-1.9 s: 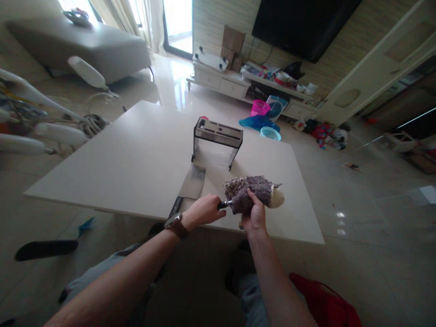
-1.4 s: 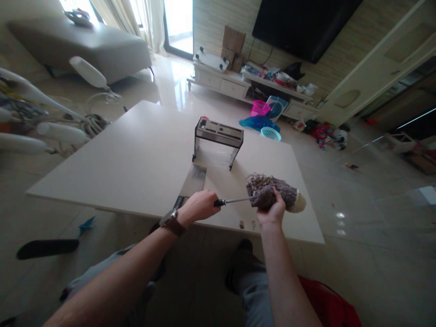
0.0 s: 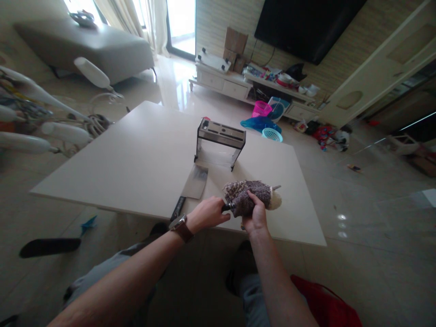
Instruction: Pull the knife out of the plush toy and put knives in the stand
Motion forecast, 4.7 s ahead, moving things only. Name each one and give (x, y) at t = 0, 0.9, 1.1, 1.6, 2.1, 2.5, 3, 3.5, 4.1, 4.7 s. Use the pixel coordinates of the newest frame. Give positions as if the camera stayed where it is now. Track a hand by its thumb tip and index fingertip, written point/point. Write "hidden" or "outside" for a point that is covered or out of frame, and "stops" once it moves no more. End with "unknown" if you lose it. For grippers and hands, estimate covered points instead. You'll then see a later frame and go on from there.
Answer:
honing steel with black handle: (232, 205) (231, 206) (231, 206) (231, 206) (244, 204) (229, 205) (230, 205) (230, 206) (230, 206) (239, 201)
brown fluffy cloth: (251, 197) (250, 197) (250, 197) (250, 197) (276, 192) (252, 194) (250, 196) (250, 196) (249, 197) (269, 191)
right hand: (247, 191)/(246, 188) (246, 192)/(246, 189) (246, 192)/(245, 189) (245, 192)/(245, 189) (270, 188)/(270, 185) (246, 190)/(247, 186) (245, 192)/(246, 189) (245, 192)/(246, 189) (244, 193)/(244, 189) (267, 188)/(266, 184)

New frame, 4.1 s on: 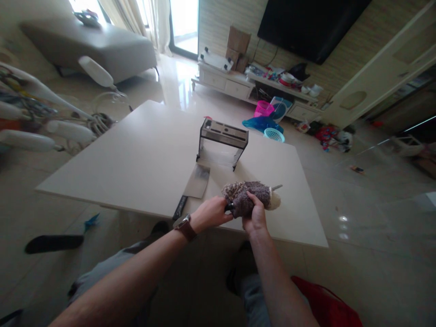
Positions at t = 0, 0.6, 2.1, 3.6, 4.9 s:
honing steel with black handle: (232, 206) (241, 201) (243, 200) (246, 187) (247, 188)
brown fluffy cloth: (251, 197) (272, 191) hidden (250, 189) (250, 191)
left hand: (234, 215)/(229, 212) (228, 211)/(222, 213) (222, 206)/(217, 210) (232, 205)/(230, 203) (235, 207)/(235, 204)
right hand: (247, 193)/(246, 189) (269, 188)/(269, 185) unknown

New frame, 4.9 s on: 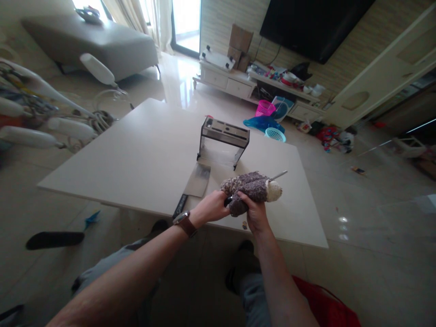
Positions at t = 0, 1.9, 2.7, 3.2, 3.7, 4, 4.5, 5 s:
left hand: (235, 206)/(235, 203) (236, 208)/(237, 203) (236, 209)/(237, 203) (236, 208)/(237, 204) (236, 209)/(237, 203) (237, 209)/(237, 204) (236, 214)/(231, 213) (237, 216)/(239, 208)

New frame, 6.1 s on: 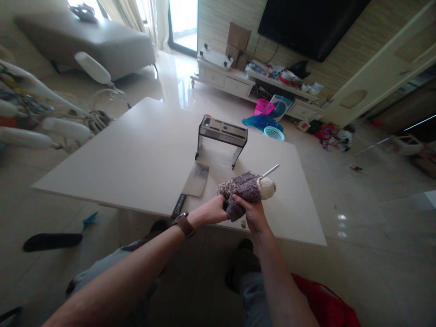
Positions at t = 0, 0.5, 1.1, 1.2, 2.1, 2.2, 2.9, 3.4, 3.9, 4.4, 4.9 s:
honing steel with black handle: (243, 189) (243, 189) (243, 190) (242, 189) (242, 190) (242, 190) (243, 190) (243, 190) (238, 198) stops
brown fluffy cloth: (245, 191) (245, 191) (245, 191) (245, 191) (245, 191) (245, 192) (245, 192) (245, 192) (265, 190) (276, 191) (274, 191)
left hand: (237, 214)/(240, 205) (238, 215)/(238, 208) (238, 215)/(238, 209) (238, 215)/(238, 210) (239, 216)/(240, 209) (238, 216)/(240, 209) (238, 216)/(240, 210) (238, 216)/(240, 209) (222, 212)/(218, 215) (220, 209)/(218, 212) (215, 204)/(213, 207)
right hand: (233, 196)/(239, 187) (233, 196)/(241, 186) (233, 196)/(240, 187) (233, 196)/(240, 187) (233, 195)/(240, 187) (233, 195)/(240, 187) (233, 196)/(240, 187) (233, 195)/(241, 186) (255, 187)/(264, 181) (271, 186)/(276, 182) (271, 185)/(274, 182)

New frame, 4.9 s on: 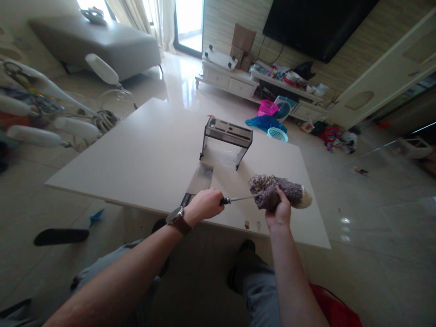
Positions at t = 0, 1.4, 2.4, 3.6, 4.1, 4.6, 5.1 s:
honing steel with black handle: (243, 198) (223, 171) (232, 166) (269, 143) (255, 128) (247, 109) (233, 125)
brown fluffy cloth: (279, 193) (278, 195) (239, 197) stops
left hand: (220, 204)/(218, 207) (209, 187)/(205, 195) (223, 196)/(216, 199) (217, 202)/(218, 200) (204, 197)/(205, 198) stops
right hand: (276, 187)/(279, 183) (274, 191)/(276, 188) (245, 199)/(246, 196) (279, 158)/(279, 154) (275, 133)/(274, 130) (261, 102)/(263, 92) (238, 107)/(243, 104)

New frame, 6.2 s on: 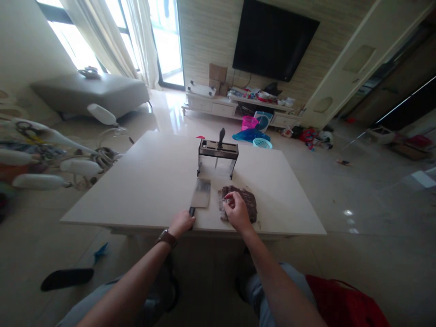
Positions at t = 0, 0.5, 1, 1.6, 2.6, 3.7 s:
cleaver with black handle: (200, 196) (212, 192) (217, 188) (205, 168) (229, 134) (223, 159)
left hand: (194, 218)/(191, 219) (211, 206)/(208, 212) (207, 199)/(209, 193) (198, 164)/(192, 159) (229, 117)/(229, 110) (223, 144)/(222, 139)
right hand: (225, 203)/(226, 200) (208, 224)/(203, 215) (214, 200)/(208, 196) (211, 205)/(207, 203) (212, 208)/(208, 205) (212, 209)/(209, 206)

